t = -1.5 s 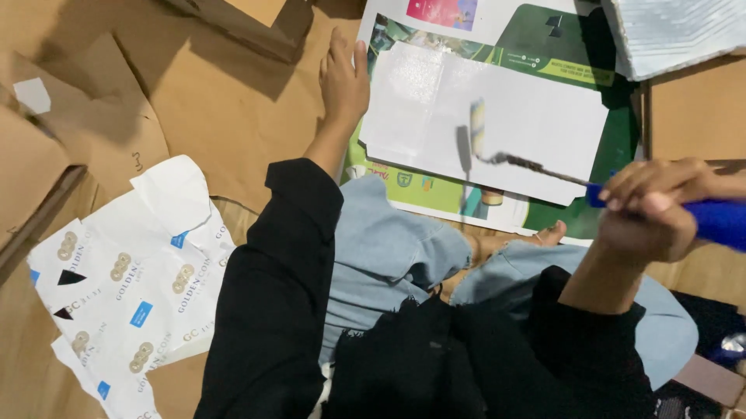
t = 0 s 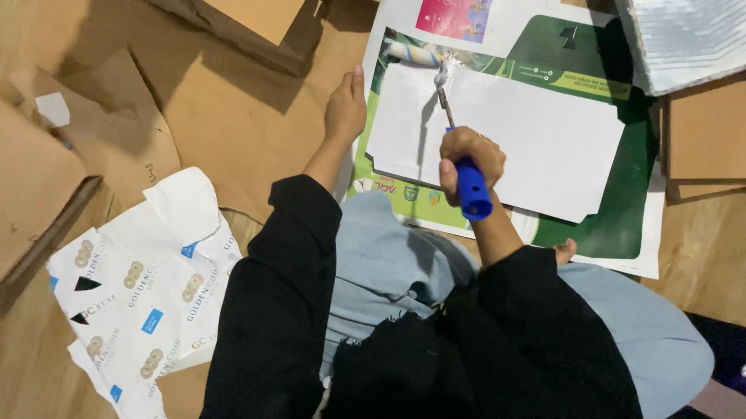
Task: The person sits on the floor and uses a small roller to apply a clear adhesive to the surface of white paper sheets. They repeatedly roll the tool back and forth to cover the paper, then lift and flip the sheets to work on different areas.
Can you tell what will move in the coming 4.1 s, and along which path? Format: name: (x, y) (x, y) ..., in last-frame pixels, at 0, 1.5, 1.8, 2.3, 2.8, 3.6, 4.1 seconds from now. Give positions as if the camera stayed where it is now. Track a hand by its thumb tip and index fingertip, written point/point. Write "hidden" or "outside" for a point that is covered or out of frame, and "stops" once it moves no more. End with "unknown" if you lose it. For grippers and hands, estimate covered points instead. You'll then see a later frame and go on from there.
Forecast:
small paint roller with blue handle: (451, 123) (544, 199) (638, 185) (716, 180) (742, 156) outside outside
white paper sheet with notched corners: (492, 140) (512, 148) (513, 146) (517, 151) (551, 147) outside outside
left hand: (358, 72)/(366, 81) (405, 100)/(398, 105) (397, 101)/(392, 99) (397, 101)/(393, 103) (436, 108)/(439, 102) outside (346, 36)/(308, 22)
right hand: (440, 167)/(448, 170) (510, 212)/(518, 225) (648, 203)/(653, 208) outside outside outside outside

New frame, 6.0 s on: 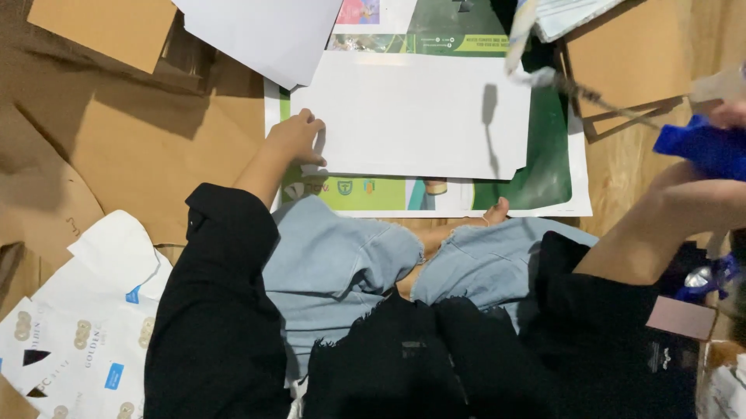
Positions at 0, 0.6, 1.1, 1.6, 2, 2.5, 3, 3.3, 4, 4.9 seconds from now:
small paint roller with blue handle: hidden (586, 126) (636, 131) (476, 66) (478, 40) (611, 125) (496, 148) (513, 183) (562, 183) (508, 158)
left hand: (325, 166)/(320, 130) (298, 131)/(302, 132) (298, 138)/(303, 132) (299, 144)/(301, 132) (305, 148)/(300, 139) (307, 142)/(298, 138) (310, 148)/(300, 137) stops

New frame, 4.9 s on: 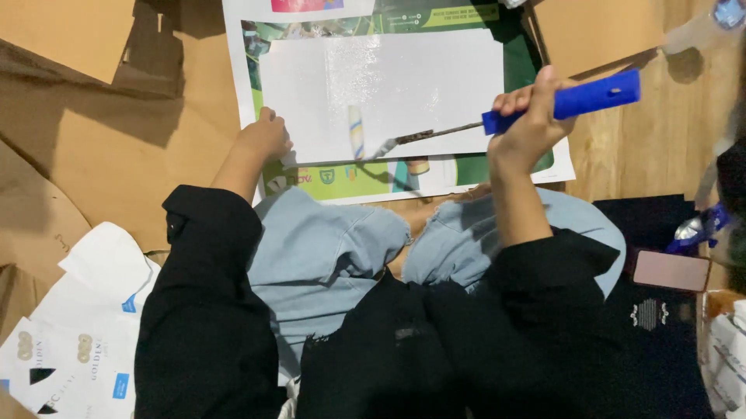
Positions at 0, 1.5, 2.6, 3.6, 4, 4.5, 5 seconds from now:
small paint roller with blue handle: (480, 125) (649, 113) (389, 112) (303, 158) (306, 164) (266, 128) (298, 115)
left hand: (290, 141)/(276, 128) (280, 114)/(261, 106) (236, 92)/(236, 109) (215, 82)/(232, 98) (215, 80)/(233, 96) (220, 80)/(239, 95) (248, 85)/(259, 105)
right hand: (555, 66)/(553, 85) (724, 94)/(718, 100) (430, 51)/(451, 51) (331, 211)/(346, 205) (325, 210)/(339, 206) (306, 190)/(319, 193) (303, 153)/(317, 156)

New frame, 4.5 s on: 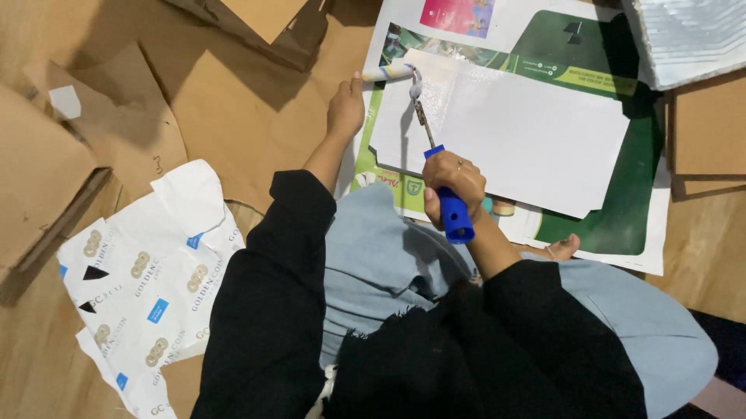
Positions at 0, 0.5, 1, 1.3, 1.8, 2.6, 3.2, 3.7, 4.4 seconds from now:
small paint roller with blue handle: (431, 142) (452, 137) (471, 159) (477, 126) (511, 169) (628, 170) (696, 240) (714, 274) (561, 199)
white paper sheet with notched corners: (497, 132) (497, 132) (497, 132) (497, 132) (497, 132) (504, 137) (512, 133) (507, 141) (503, 137)
left hand: (355, 73)/(359, 90) (374, 85)/(369, 104) (392, 91)/(375, 106) (391, 87)/(375, 100) (386, 80)/(378, 97) (396, 105)/(385, 108) (385, 97)/(374, 112) (400, 103)/(376, 99) (372, 130)/(364, 112)
right hand: (447, 210)/(454, 216) (446, 173)/(451, 179) (469, 202)/(474, 206) (474, 159)/(474, 161) (516, 205)/(516, 210) (621, 193)/(618, 200) (745, 255)/outside outside (618, 184)/(632, 196)

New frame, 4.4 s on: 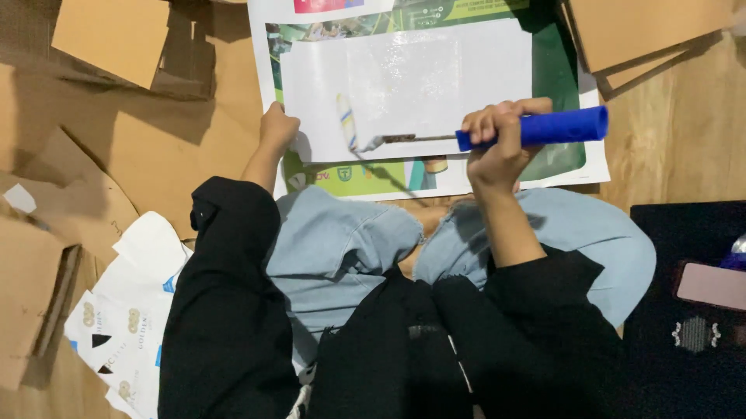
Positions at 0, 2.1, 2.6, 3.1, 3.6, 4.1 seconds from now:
small paint roller with blue handle: (452, 137) hidden hidden outside outside outside
white paper sheet with notched corners: (410, 92) hidden outside (275, 24) stops

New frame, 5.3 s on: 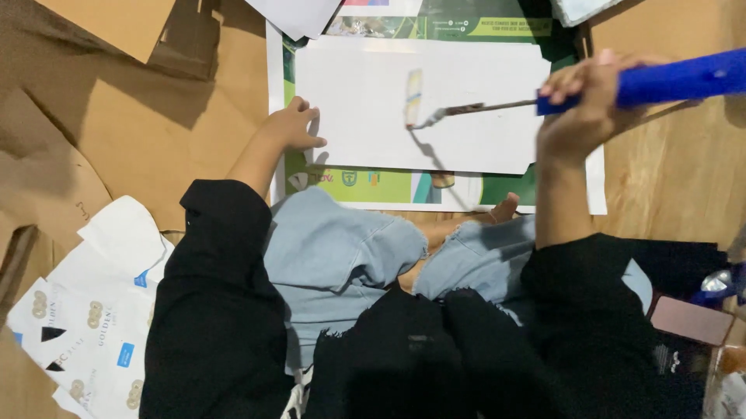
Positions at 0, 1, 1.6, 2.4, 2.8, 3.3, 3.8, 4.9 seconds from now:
small paint roller with blue handle: (533, 104) (566, 20) (680, 94) (559, 196) (575, 161) (580, 180) (550, 178) (565, 161)
left hand: (324, 144)/(315, 116) (323, 147)/(307, 107) (323, 147)/(307, 103) (319, 148)/(303, 103) (320, 146)/(305, 108) (320, 142)/(304, 103) stops
right hand: (600, 60)/(610, 68) outside outside/(733, 94) (579, 211)/(580, 219) (597, 190)/(594, 195) (616, 212)/(612, 225) (559, 180)/(603, 176) (647, 136)/(647, 157)

